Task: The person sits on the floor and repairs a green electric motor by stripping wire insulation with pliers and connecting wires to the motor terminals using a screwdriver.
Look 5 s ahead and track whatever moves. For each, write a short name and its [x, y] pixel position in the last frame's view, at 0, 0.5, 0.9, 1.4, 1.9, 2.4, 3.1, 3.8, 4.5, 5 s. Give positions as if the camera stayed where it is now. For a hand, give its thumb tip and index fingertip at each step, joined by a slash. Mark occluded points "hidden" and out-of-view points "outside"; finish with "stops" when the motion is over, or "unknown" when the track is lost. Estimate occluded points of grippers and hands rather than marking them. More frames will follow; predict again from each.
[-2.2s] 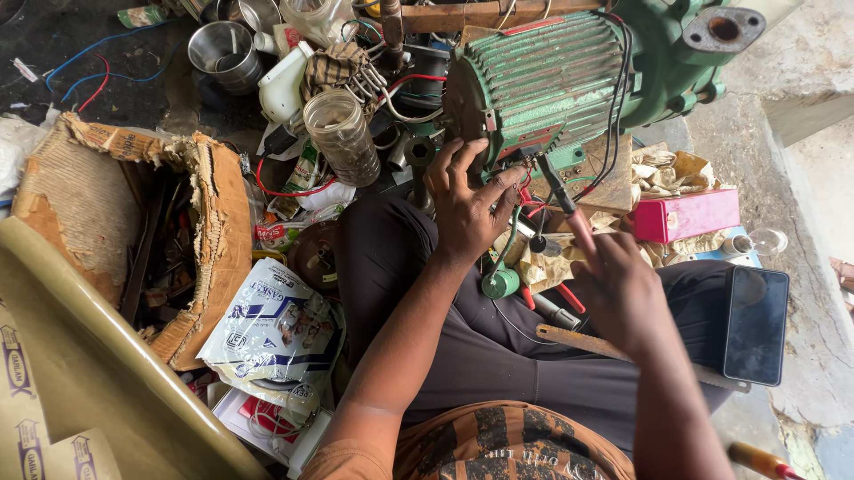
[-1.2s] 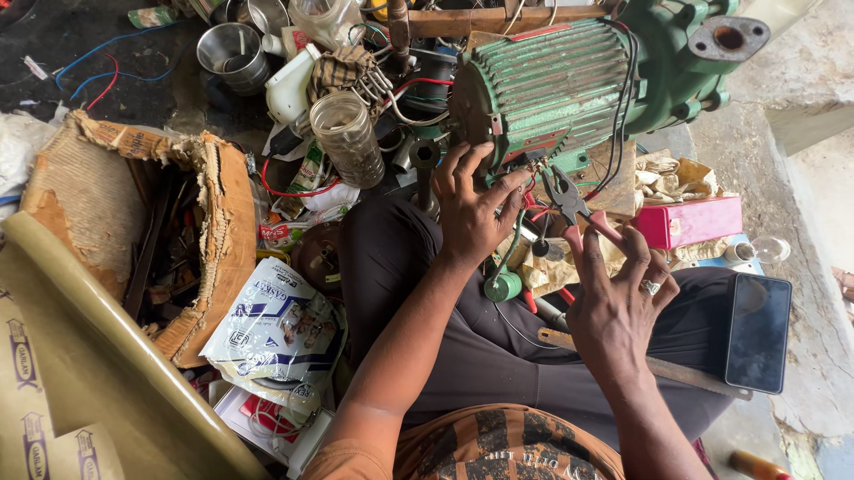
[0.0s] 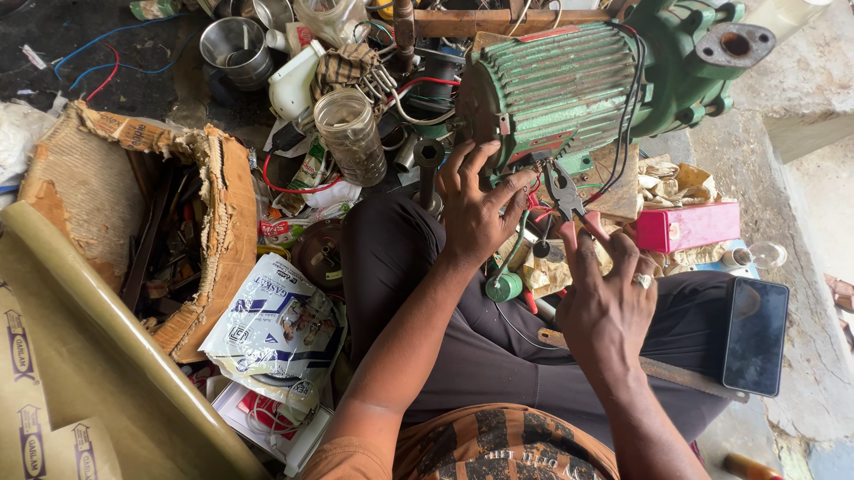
right hand: [592, 284]/[578, 228] [598, 280]/[579, 244] [596, 285]/[590, 224] [586, 287]/[589, 235] [589, 287]/[590, 227] [590, 284]/[590, 241] [583, 284]/[591, 238] [587, 283]/[599, 240] [584, 282]/[598, 250] [593, 279]/[607, 254]

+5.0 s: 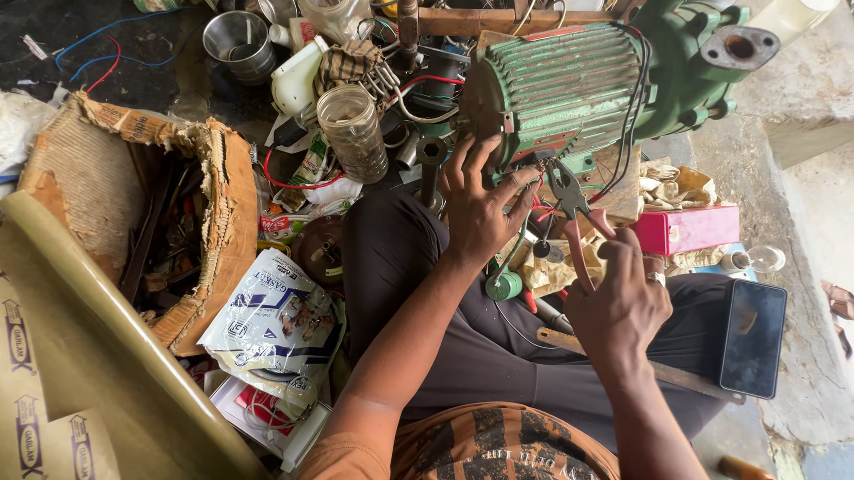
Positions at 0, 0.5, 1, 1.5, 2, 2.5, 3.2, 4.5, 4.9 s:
red-handled pliers: [578, 216] [579, 222] [575, 217] [575, 219] [654, 226] [656, 232] [655, 187] stops
thin black wire: hidden hidden hidden hidden hidden hidden [523, 189] [494, 187] [496, 186]
left hand: [535, 187]/[533, 173] [536, 190]/[535, 176] [534, 188]/[533, 175] [534, 190]/[527, 173] [519, 190]/[518, 177] [526, 187]/[517, 176] [519, 187]/[516, 176] [491, 170]/[485, 167] [492, 173]/[490, 169]
right hand: [593, 279]/[608, 253] [589, 275]/[611, 253] [589, 280]/[614, 253] [578, 284]/[603, 257] [645, 287]/[640, 249] [644, 285]/[647, 238] [542, 188]/[555, 183] [532, 176]/[543, 168] [530, 175]/[541, 165]

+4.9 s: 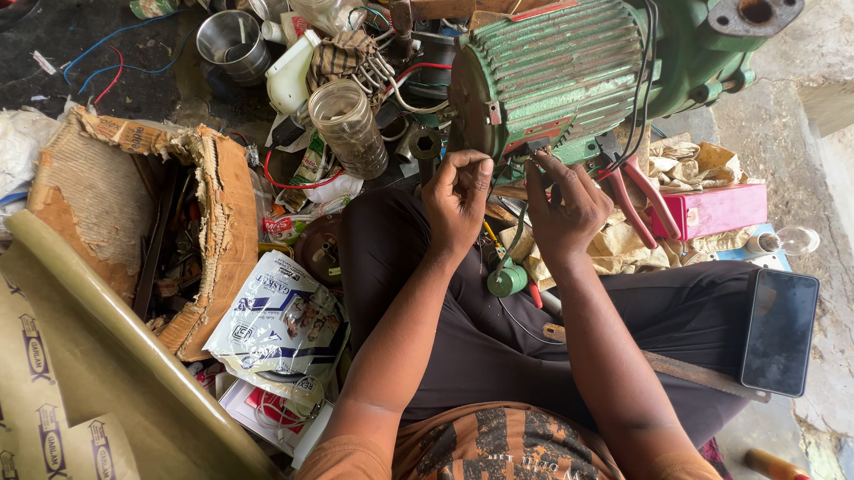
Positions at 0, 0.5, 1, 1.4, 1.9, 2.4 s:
thin black wire: [494, 179] [489, 184] [502, 165] stops

